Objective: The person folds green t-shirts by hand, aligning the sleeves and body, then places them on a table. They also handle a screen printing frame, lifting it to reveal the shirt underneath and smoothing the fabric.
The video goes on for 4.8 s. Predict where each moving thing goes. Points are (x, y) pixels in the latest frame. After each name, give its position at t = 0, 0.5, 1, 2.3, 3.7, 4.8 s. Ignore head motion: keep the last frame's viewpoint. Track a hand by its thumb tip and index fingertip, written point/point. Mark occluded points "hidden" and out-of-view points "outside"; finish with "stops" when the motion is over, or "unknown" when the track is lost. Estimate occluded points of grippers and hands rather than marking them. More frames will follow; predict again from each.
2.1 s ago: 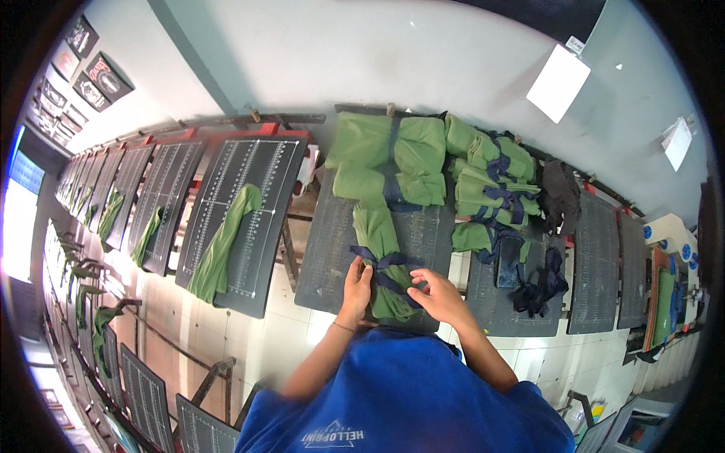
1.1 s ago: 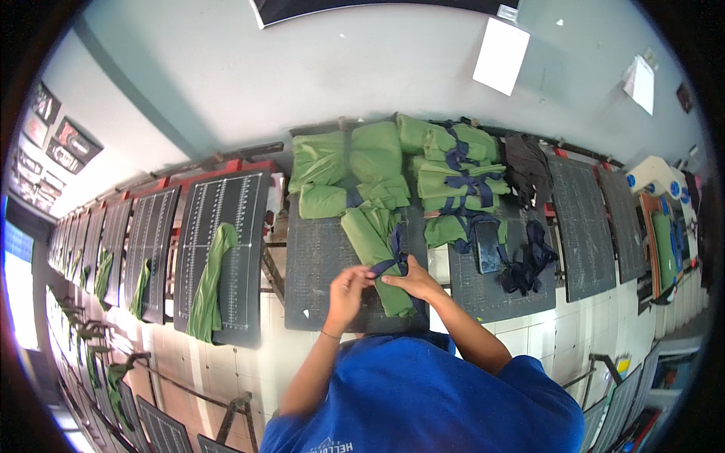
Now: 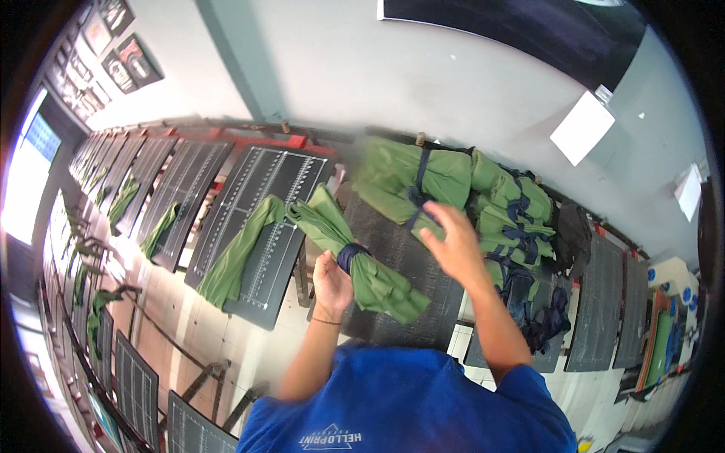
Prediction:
green fabric roll tied with navy strap: (403, 211) (420, 228) stops
bunch of green shirt panels: (355, 258) (383, 296) (412, 303) (380, 291) (362, 291) (360, 411)
navy fabric strap: (351, 256) (380, 290) (409, 304) (377, 299) (648, 278) hidden
left hand: (327, 249)/(347, 238) (357, 263)/(390, 262) (407, 306)/(410, 295) (322, 291)/(339, 294) (338, 289)/(328, 279) (365, 404)/(357, 387)
right hand: (424, 233)/(430, 204) (399, 298)/(402, 287) (415, 300)/(413, 304) (441, 297)/(440, 294) (692, 309)/(693, 280) (375, 397)/(364, 389)

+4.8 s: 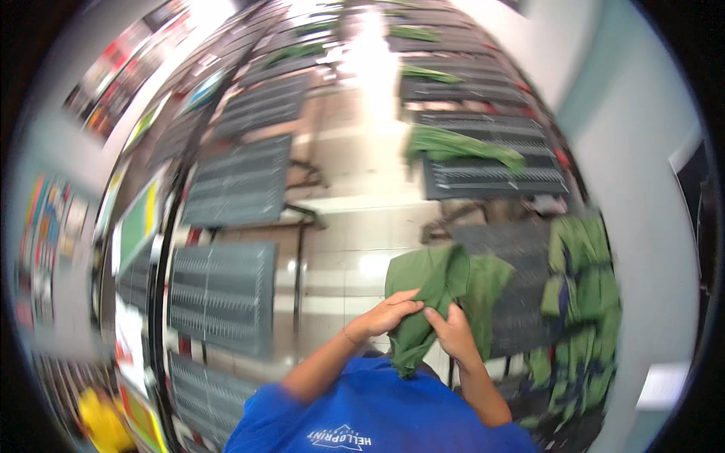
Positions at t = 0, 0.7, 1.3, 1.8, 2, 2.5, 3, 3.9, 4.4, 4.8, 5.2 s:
bunch of green shirt panels: (424, 297) (275, 419) (266, 357) (272, 218) (280, 176) (310, 91) (330, 67) (295, 71) (285, 77) stops
left hand: (416, 303)/(424, 292) (244, 443)/(243, 439) (219, 400)/(219, 398) (211, 244)/(199, 223) (325, 193)/(286, 155) (322, 105)/(325, 99) (344, 79)/(343, 74) (301, 72)/(308, 75) (281, 79)/(287, 75) (279, 84)/(284, 82) (276, 94)/(279, 89)
right hand: (428, 310)/(426, 298) (344, 376)/(331, 367) (359, 271)/(352, 265) (320, 141)/(299, 139) (304, 134)/(291, 138) (325, 53)/(314, 60) (339, 68)/(341, 68) (317, 77)/(317, 79) (289, 69)/(280, 68) (285, 73)/(279, 70) (282, 77)/(276, 75)

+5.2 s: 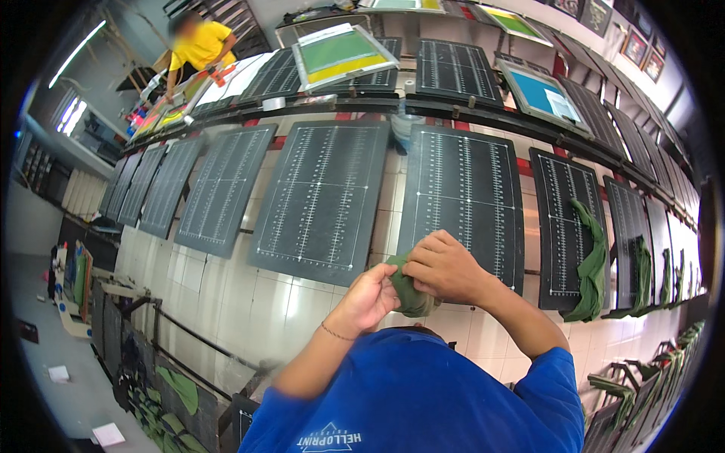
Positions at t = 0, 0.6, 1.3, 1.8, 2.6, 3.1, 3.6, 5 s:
bunch of green shirt panels: (409, 290) (380, 244) (352, 221) (361, 259) (429, 211) (391, 231) (398, 233) (386, 208)
left hand: (388, 266)/(407, 269) (324, 228)/(344, 218) (332, 220)/(360, 198) (348, 232)/(355, 227) (391, 282)/(399, 271) (300, 156)/(309, 161) (346, 266)/(337, 263) (319, 234)/(323, 236)
right hand: (419, 279)/(413, 271) (436, 281)/(439, 272) (365, 231)/(368, 228) (372, 219)/(383, 200) (469, 162)/(469, 153) (485, 115)/(489, 111) (459, 268)/(474, 268) (464, 250)/(468, 256)

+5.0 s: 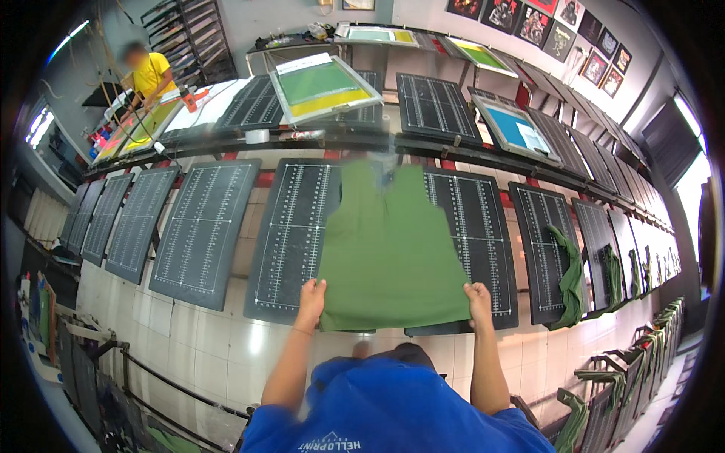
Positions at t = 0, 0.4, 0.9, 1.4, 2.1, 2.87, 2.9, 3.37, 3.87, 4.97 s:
bunch of green shirt panels: (391, 251) (392, 287) (387, 278) (391, 272) (341, 290) (312, 273) (313, 273) (248, 329) (199, 382) (183, 302)
left hand: (324, 280)/(327, 282) (326, 324)/(328, 325) (353, 323)/(356, 321) (380, 317)/(382, 316) (251, 310)/(261, 297) (329, 297)/(329, 294) (328, 298)/(328, 295) (182, 365)/(185, 356) (144, 370)/(145, 366) (115, 287)/(112, 277)
right hand: (466, 285)/(468, 290) (458, 334)/(464, 336) (405, 325)/(408, 321) (390, 321)/(391, 321) (511, 267)/(507, 266) (352, 302)/(350, 289) (346, 302)/(345, 291) (361, 227)/(358, 231) (254, 229)/(254, 224) (121, 279)/(121, 282)

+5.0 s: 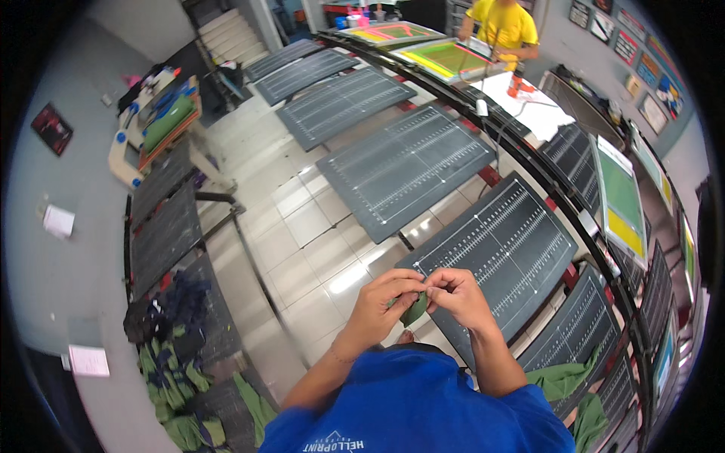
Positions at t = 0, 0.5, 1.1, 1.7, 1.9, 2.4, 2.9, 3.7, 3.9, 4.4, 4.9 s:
bunch of green shirt panels: (415, 307) (351, 168) (399, 112) (485, 253) stops
green shirt panel: hidden (502, 259) (570, 237) (502, 275) stops
left hand: (409, 292)/(422, 282) (227, 165)/(224, 162) (391, 70)/(396, 64) (432, 270)/(437, 261) (491, 388)/(496, 386) outside outside unknown
right hand: (428, 289)/(424, 292) (577, 311)/(575, 304) (623, 207)/(620, 194) (443, 417)/(440, 413) (433, 448)/(430, 443) outside outside unknown

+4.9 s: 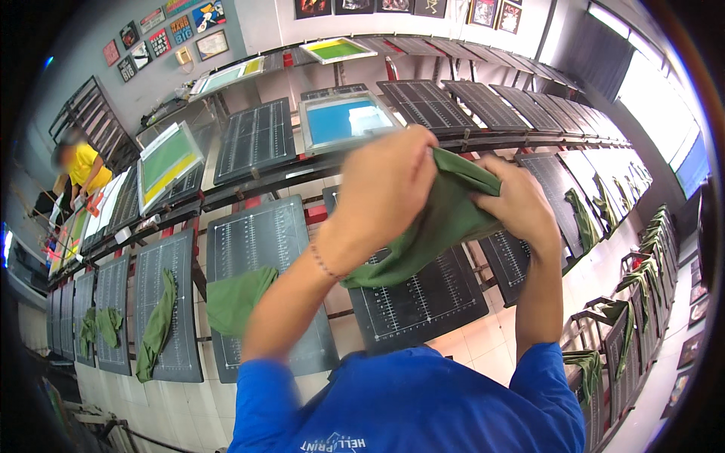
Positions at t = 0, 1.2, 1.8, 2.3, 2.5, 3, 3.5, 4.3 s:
green shirt panel: (436, 221) (424, 126) (400, 264) (401, 266) (405, 274) (406, 290) (405, 289) (413, 290)
left hand: (432, 161)/(430, 147) (298, 163)/(304, 153) (356, 352)/(353, 342) (340, 344)/(340, 348) (350, 356)/(352, 358) (356, 362)/(355, 361) (357, 356)/(358, 352) (347, 354)/(350, 359)
right hand: (488, 193)/(486, 181) (540, 142)/(537, 128) (484, 281)/(480, 273) (481, 295)/(481, 294) (486, 295)/(487, 290) (486, 304)/(486, 297) (483, 321)/(481, 322) (491, 302)/(491, 303)

